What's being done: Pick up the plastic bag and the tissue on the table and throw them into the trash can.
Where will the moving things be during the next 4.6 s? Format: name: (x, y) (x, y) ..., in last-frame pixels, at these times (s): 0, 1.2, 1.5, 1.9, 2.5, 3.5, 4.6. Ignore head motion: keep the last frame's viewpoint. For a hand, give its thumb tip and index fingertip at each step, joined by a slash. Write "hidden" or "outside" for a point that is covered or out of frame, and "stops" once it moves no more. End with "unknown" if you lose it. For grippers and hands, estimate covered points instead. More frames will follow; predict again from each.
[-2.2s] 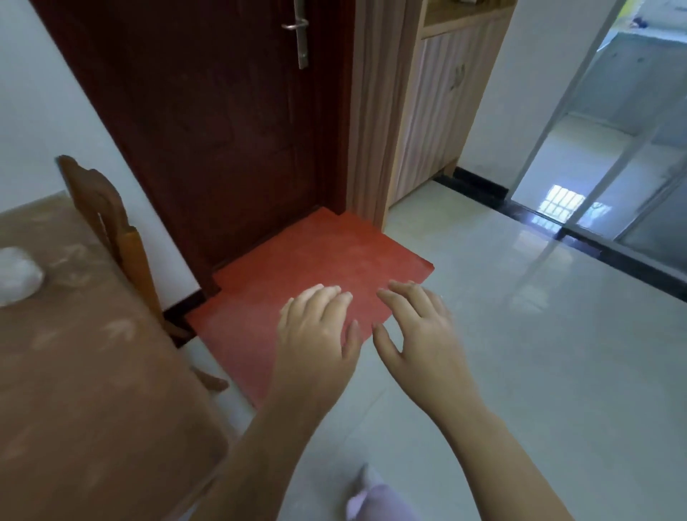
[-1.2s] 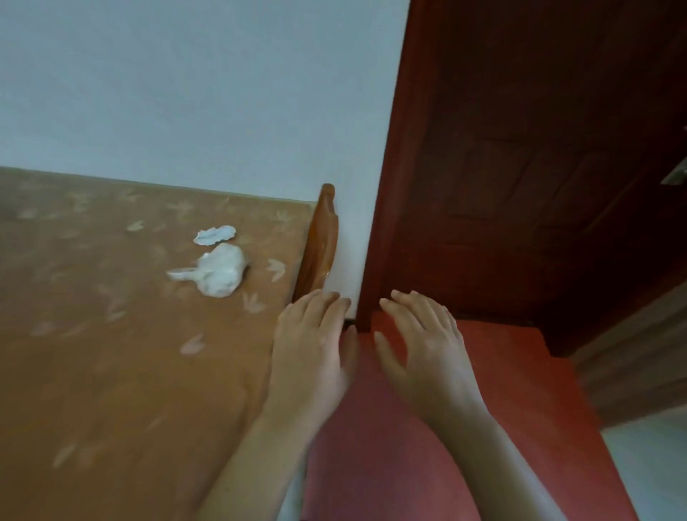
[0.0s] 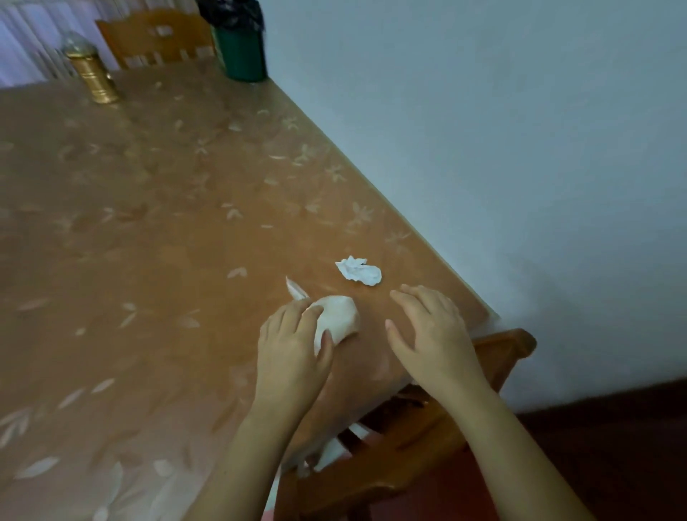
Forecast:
translucent plastic bag: (333, 318) (336, 318) (336, 320) (335, 327) (280, 360) hidden outside
crumpled white tissue: (360, 271) (350, 270) (351, 280) (360, 298) (327, 310) outside outside
left hand: (324, 335)/(318, 316) (358, 327)/(327, 312) (344, 325)/(329, 314) (326, 330)/(325, 320) (263, 369)/(262, 363) unknown
right hand: (392, 319)/(394, 296) (355, 296)/(347, 276) (358, 297)/(351, 284) (366, 310)/(360, 303) (332, 321)/(330, 320) outside outside

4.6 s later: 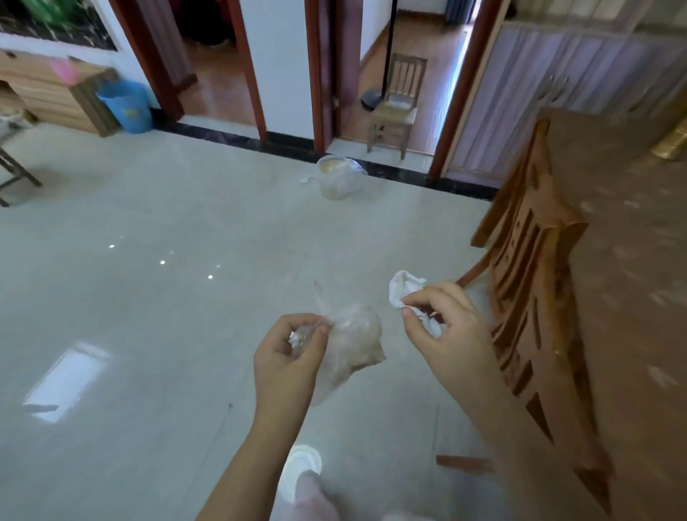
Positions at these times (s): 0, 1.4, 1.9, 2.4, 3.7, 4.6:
translucent plastic bag: (346, 344) (419, 35) (478, 12) outside outside outside
crumpled white tissue: (411, 295) (455, 30) (507, 16) (561, 6) outside outside
left hand: (323, 328)/(327, 327) (414, 34)/(416, 30) (474, 14)/(476, 10) (532, 3)/outside (682, 4)/outside outside
right hand: (407, 310)/(405, 307) (450, 32)/(451, 33) (503, 18)/(504, 18) (554, 12)/(556, 7) outside outside

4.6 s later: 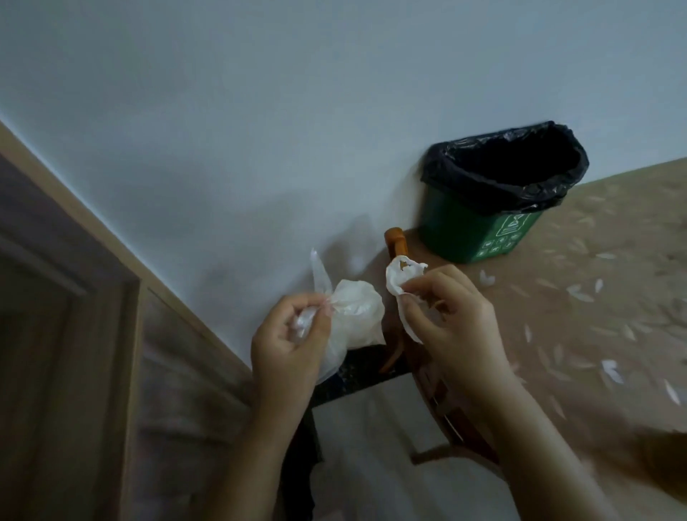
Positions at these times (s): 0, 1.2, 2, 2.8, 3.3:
translucent plastic bag: (349, 320) (438, 92) (526, 89) (534, 79) (534, 79)
crumpled white tissue: (407, 286) (492, 136) (565, 140) (546, 142) (513, 151)
left hand: (333, 304)/(337, 302) (413, 105)/(419, 97) (525, 98)/(530, 92) (501, 146)/(507, 142) (482, 147)/(486, 144)
right hand: (403, 299)/(402, 294) (484, 148)/(484, 140) (553, 152)/(554, 141) (539, 153)/(540, 145) (503, 162)/(511, 153)

